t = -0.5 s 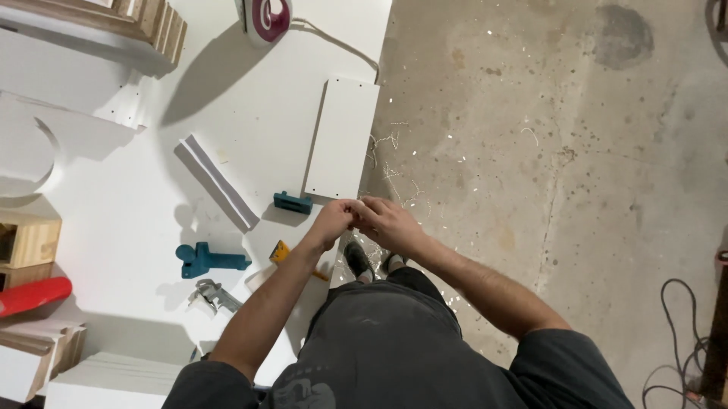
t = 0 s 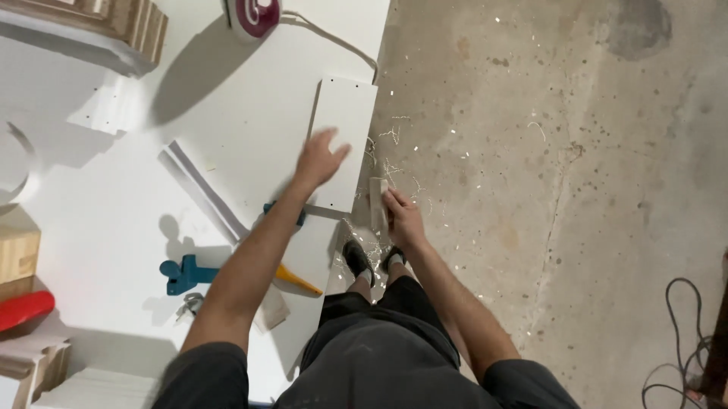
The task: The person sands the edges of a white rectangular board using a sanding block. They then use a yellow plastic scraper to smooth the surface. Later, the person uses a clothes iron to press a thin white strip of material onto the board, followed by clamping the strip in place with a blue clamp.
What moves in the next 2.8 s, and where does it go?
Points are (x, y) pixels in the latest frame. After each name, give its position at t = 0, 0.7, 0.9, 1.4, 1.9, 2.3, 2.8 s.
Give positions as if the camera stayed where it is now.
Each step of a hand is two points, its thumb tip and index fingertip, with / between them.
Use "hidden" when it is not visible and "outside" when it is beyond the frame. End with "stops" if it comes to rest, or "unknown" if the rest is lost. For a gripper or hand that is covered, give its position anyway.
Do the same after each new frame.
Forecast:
sanding block: (379, 202) (358, 203) (365, 151) (365, 164) (368, 141) (356, 188) (359, 163)
left hand: (348, 147)/(336, 132) (350, 127)/(335, 101) stops
right hand: (381, 189)/(378, 182) (351, 212)/(356, 199) (363, 157)/(366, 147) (364, 170)/(364, 155) (368, 154)/(365, 142) (349, 202)/(348, 192) (358, 176)/(356, 167)

